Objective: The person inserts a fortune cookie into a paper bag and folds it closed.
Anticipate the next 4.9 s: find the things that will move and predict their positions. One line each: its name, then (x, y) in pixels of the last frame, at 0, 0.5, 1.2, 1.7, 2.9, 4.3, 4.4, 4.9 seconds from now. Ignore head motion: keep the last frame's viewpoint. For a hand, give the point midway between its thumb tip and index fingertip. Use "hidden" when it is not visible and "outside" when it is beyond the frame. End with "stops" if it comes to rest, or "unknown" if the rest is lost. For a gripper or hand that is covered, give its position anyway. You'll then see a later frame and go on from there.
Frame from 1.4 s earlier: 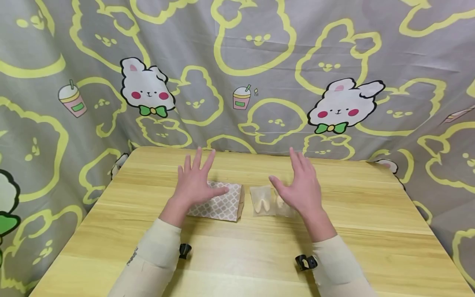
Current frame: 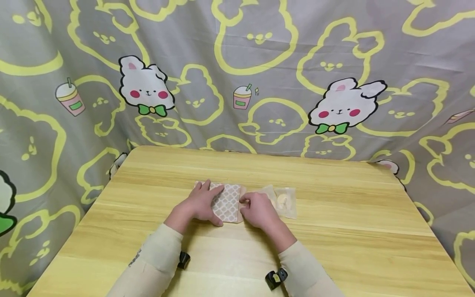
right hand: (241, 207) (234, 207) (237, 212) (236, 198) (273, 198) stops

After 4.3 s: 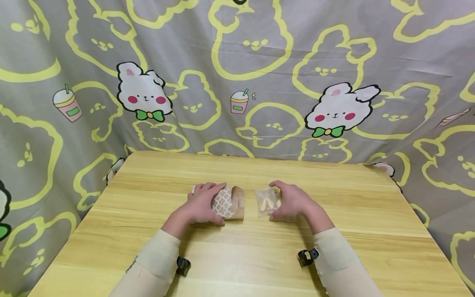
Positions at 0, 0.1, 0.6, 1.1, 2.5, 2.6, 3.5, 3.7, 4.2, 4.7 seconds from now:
wrapped fortune cookie: (267, 201) (267, 201) (267, 201) (257, 201) (242, 203) (241, 204) (237, 201) (238, 200) hidden hidden
right hand: (271, 203) (271, 201) (271, 202) (261, 201) (251, 202) (252, 205) (240, 204) (241, 205) (268, 201) (286, 204)

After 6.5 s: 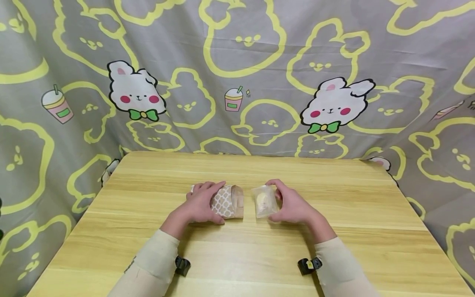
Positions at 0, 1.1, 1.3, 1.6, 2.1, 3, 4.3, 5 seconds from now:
patterned paper bag: (218, 202) (218, 202) (218, 202) (218, 202) (218, 203) (218, 202) (220, 202) (227, 214)
wrapped fortune cookie: (266, 201) (245, 200) (242, 201) (241, 202) (240, 202) (235, 200) hidden hidden
left hand: (224, 202) (224, 203) (225, 203) (224, 203) (224, 203) (225, 203) (227, 202) (225, 193)
right hand: (269, 203) (248, 202) (245, 203) (244, 204) (249, 204) (242, 206) (235, 200) (245, 204)

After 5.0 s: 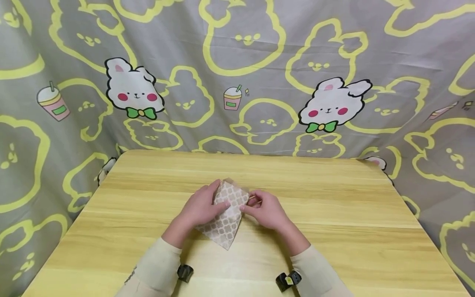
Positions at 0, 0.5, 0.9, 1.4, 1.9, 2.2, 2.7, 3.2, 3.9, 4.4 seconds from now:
patterned paper bag: (226, 213) (247, 190) (249, 190) (248, 196) (249, 199) (249, 201) (250, 202) stops
left hand: (224, 191) (238, 182) (243, 188) (245, 188) (245, 191) (247, 193) (249, 196) stops
right hand: (244, 203) (262, 181) (266, 184) (261, 190) (259, 191) (257, 194) (255, 196) stops

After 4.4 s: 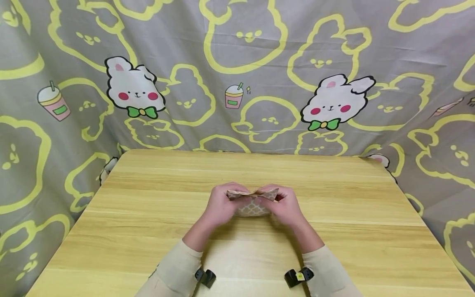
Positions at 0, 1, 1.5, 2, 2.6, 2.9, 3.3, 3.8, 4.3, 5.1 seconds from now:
left hand: (251, 198) (252, 201) (252, 197) (247, 194) (243, 191) (247, 195) (250, 192) stops
right hand: (258, 198) (256, 202) (258, 196) (265, 193) (266, 192) (263, 195) (263, 191) (258, 193) (270, 190) (260, 195)

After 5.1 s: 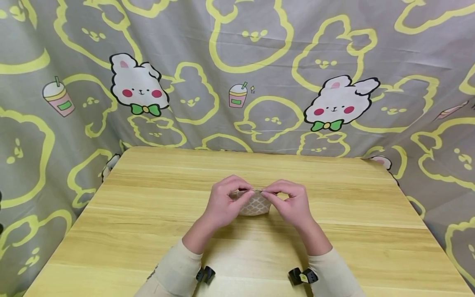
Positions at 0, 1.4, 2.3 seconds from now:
left hand: (254, 194) (232, 183) (236, 206)
right hand: (263, 195) (271, 188) (264, 203)

